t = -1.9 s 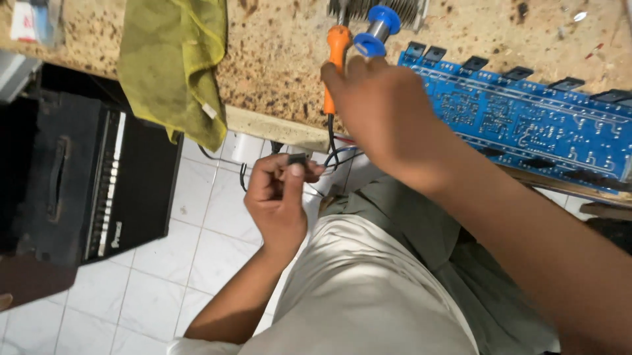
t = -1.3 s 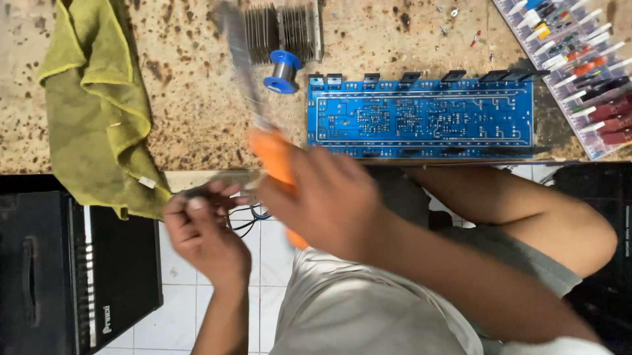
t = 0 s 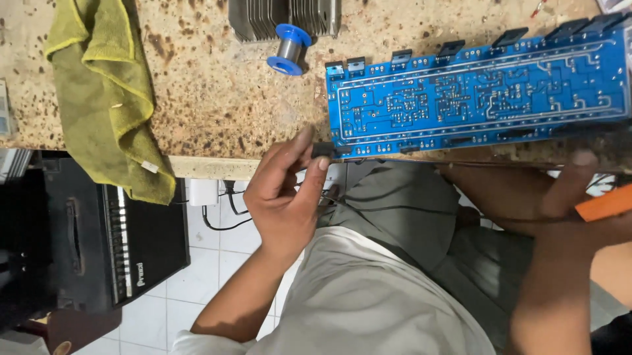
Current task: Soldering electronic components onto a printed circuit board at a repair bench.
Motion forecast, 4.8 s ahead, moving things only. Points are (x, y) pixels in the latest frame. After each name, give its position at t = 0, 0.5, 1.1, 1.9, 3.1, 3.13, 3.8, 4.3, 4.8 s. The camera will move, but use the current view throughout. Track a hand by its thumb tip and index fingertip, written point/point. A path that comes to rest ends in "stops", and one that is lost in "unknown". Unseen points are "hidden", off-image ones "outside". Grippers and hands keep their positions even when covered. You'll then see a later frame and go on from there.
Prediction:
orange-handled soldering iron: (620, 200) (605, 279) (525, 283) (424, 280) (400, 258) (400, 257) (401, 258) (387, 260) (380, 261)
small black transistor: (323, 150) (356, 151) (358, 148) (368, 147) (377, 149) (377, 148) (372, 149) stops
left hand: (321, 160)/(307, 137) (366, 153)/(363, 146) (367, 150)/(368, 139) (365, 151)/(364, 141) (369, 155)/(369, 149) (369, 155)/(370, 149) (360, 156)/(368, 144) stops
right hand: (579, 160)/(627, 189) (530, 276)/(521, 263) (459, 294)/(490, 306) (401, 307)/(404, 297) (406, 292)/(393, 286) (406, 290)/(393, 286) (408, 292)/(396, 291) (389, 295)/(381, 291) (392, 291)/(378, 288)

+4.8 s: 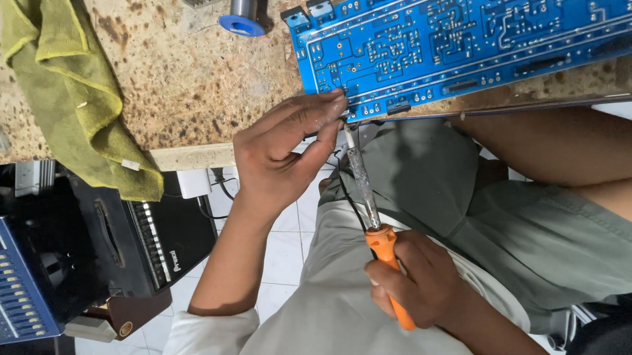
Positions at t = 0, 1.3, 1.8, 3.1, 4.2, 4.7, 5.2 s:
orange-handled soldering iron: (380, 237) (406, 224) (405, 226) stops
right hand: (395, 269)/(378, 267) (417, 259)/(408, 262) (415, 261)/(406, 264) (417, 262)/(411, 266) (415, 259)/(406, 265) (423, 257)/(408, 266) (419, 260)/(405, 264)

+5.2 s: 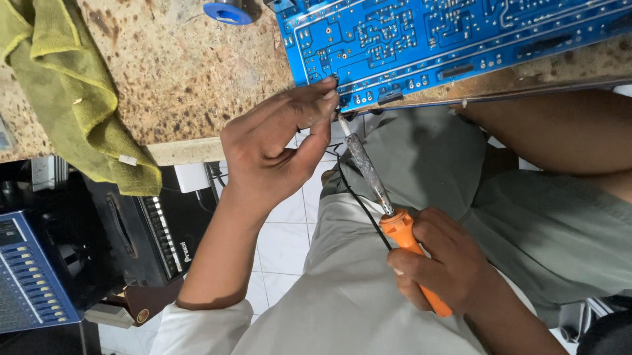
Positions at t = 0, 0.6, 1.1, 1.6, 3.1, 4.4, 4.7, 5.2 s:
orange-handled soldering iron: (396, 222) (407, 221) (413, 218) (417, 216) (418, 221) (421, 211) (423, 209) (424, 207)
right hand: (414, 255)/(400, 260) (420, 253)/(411, 260) (425, 247)/(416, 258) (430, 255)/(419, 259) (432, 256)/(424, 267) (436, 251)/(428, 259) (440, 252)/(431, 257) (444, 250)/(433, 256)

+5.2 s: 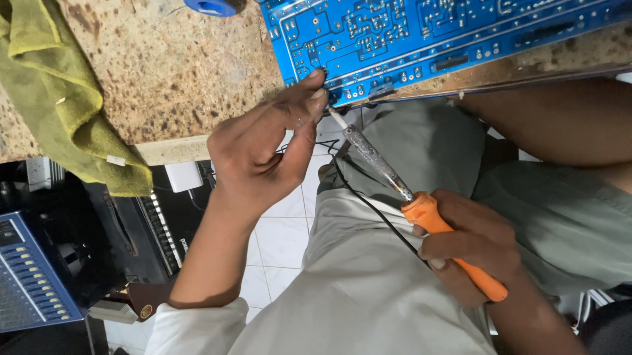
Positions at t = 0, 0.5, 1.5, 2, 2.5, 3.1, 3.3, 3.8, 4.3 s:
orange-handled soldering iron: (419, 206) (421, 208) (422, 209) (439, 240) (467, 250) (450, 170) (360, 102) (338, 73) (332, 68)
small black transistor: (329, 99) (329, 99) hidden hidden (306, 115) (275, 123) (271, 127) (276, 125) (277, 124)
blue printed circuit board: (469, 10) (468, 9) (463, 11) (454, 10) (418, 24) (390, 39) (386, 46) (375, 56) (385, 49)
left hand: (313, 110)/(319, 109) (313, 107)/(320, 107) (308, 112)/(324, 104) (308, 115)/(322, 107) (305, 123)/(307, 109) (278, 130)/(271, 105) (268, 133)/(271, 111) (264, 135)/(281, 118) (269, 134)/(282, 115)
right hand: (439, 250)/(428, 256) (443, 254)/(430, 256) (438, 249)/(427, 254) (452, 280)/(444, 279) (455, 287)/(458, 285) (399, 217)/(408, 221) (328, 151)/(348, 161) (323, 103)/(338, 136) (317, 99)/(332, 132)

